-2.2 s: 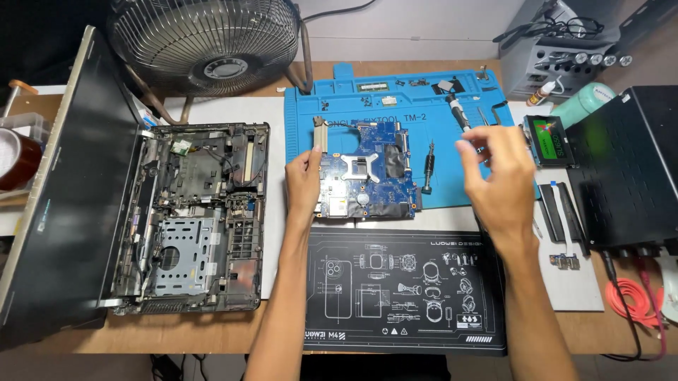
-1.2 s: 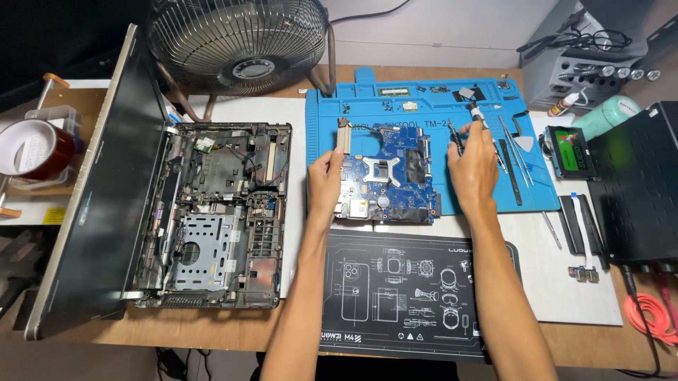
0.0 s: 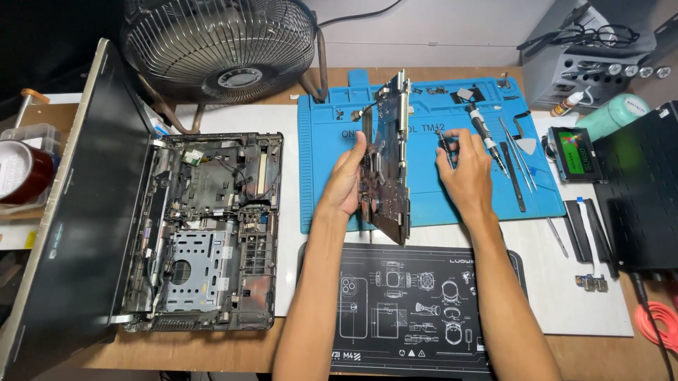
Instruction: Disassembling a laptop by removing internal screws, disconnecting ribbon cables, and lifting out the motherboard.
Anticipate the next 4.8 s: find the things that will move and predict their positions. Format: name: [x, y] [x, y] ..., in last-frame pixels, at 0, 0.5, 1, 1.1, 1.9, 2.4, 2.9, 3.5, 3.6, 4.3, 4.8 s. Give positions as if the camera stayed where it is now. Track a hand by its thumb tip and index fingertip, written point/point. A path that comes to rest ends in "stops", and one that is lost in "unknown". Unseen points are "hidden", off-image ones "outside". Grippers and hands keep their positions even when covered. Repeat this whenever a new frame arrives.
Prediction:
blue laptop motherboard: [388, 159] [387, 159] [378, 145] [370, 146] [344, 143] [349, 144] [347, 153] [354, 157] [355, 158] [389, 132] [366, 163]
left hand: [361, 133]/[374, 141] [373, 138]/[390, 150] [373, 155]/[402, 160] [367, 156]/[404, 162] [382, 158]/[405, 179] [381, 155]/[406, 168] [348, 180]/[369, 184] [338, 167]/[356, 163] [348, 146]/[365, 143] [310, 129]/[327, 121] [347, 136]/[351, 132]
right hand: [440, 151]/[447, 138] [446, 154]/[450, 139] [441, 153]/[448, 141] [441, 151]/[448, 140] [421, 142]/[417, 130] [403, 152]/[403, 133] [399, 156]/[398, 144] [400, 161]/[405, 152] [401, 162]/[405, 154] [435, 133]/[424, 135] [393, 153]/[388, 162]

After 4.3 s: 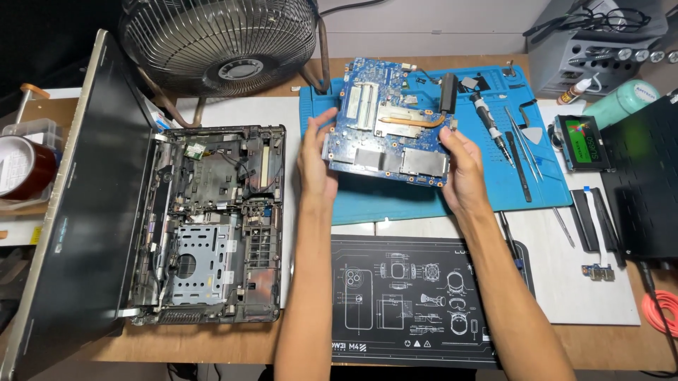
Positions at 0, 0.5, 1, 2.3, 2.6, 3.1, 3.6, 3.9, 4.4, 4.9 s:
blue laptop motherboard: [393, 123] [370, 154] [373, 155] [368, 162] stops
small black precision screwdriver: [456, 145] [456, 145] [456, 145] [456, 145] [456, 145] [456, 145] [451, 140] [433, 145] [421, 155] [414, 163]
2.5-inch SSD in metal caddy: [582, 143] [582, 143] [582, 143] [605, 132] [602, 99] [393, 127] [358, 118] [356, 123] [351, 124] [363, 118]
left hand: [312, 122]/[329, 113] [350, 128]/[353, 124] [388, 146]/[385, 140] [442, 164]/[444, 159] [429, 152]/[435, 144] [399, 130]/[396, 120] [375, 130]/[364, 123] [365, 127]/[358, 116] [369, 134]/[355, 115] [369, 128]/[366, 125]
right hand: [440, 123]/[428, 125] [397, 144]/[392, 154] [403, 154]/[412, 166] [608, 153]/[615, 137] [607, 123]/[615, 106] [444, 131]/[443, 129] [450, 147]/[456, 140] [430, 146]/[430, 138] [412, 150]/[409, 151] [401, 159]/[404, 158]

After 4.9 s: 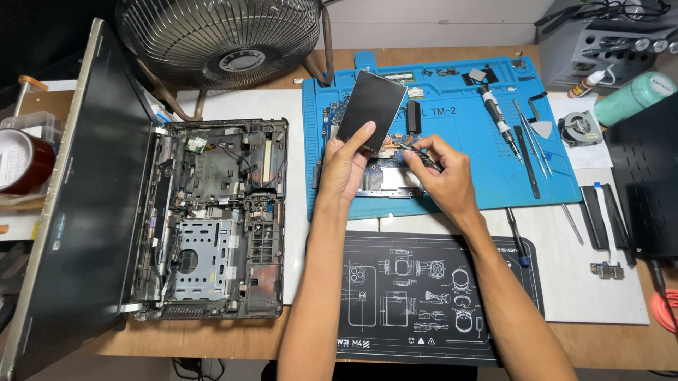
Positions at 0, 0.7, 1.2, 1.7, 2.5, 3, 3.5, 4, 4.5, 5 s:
right hand: [408, 154]/[411, 153] [407, 157]/[412, 154] [407, 157]/[412, 153] [408, 156]/[413, 153] [404, 159]/[407, 156] [402, 162]/[404, 156] [405, 160]/[408, 155] [404, 159]/[414, 160] [402, 163]/[413, 158] [400, 165]/[408, 153]

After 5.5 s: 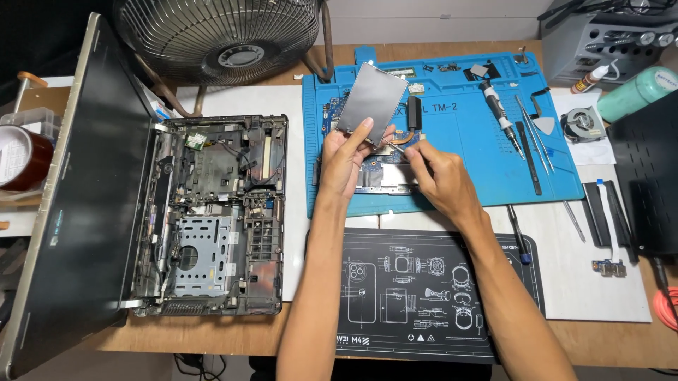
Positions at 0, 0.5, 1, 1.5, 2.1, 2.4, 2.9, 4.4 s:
small black precision screwdriver: [413, 158] [416, 158] [415, 158] [415, 160] [451, 137] [461, 145] [458, 149] [418, 155]
2.5-inch SSD in metal caddy: [372, 104] [371, 103] [371, 106] [371, 104] [361, 102] [361, 102] [363, 103] [356, 114]
right hand: [406, 157]/[407, 156] [404, 159]/[409, 152] [403, 158]/[407, 149] [401, 161]/[402, 152] [446, 137]/[447, 118] [459, 142]/[454, 128] [456, 147]/[448, 132] [403, 152]/[408, 142]

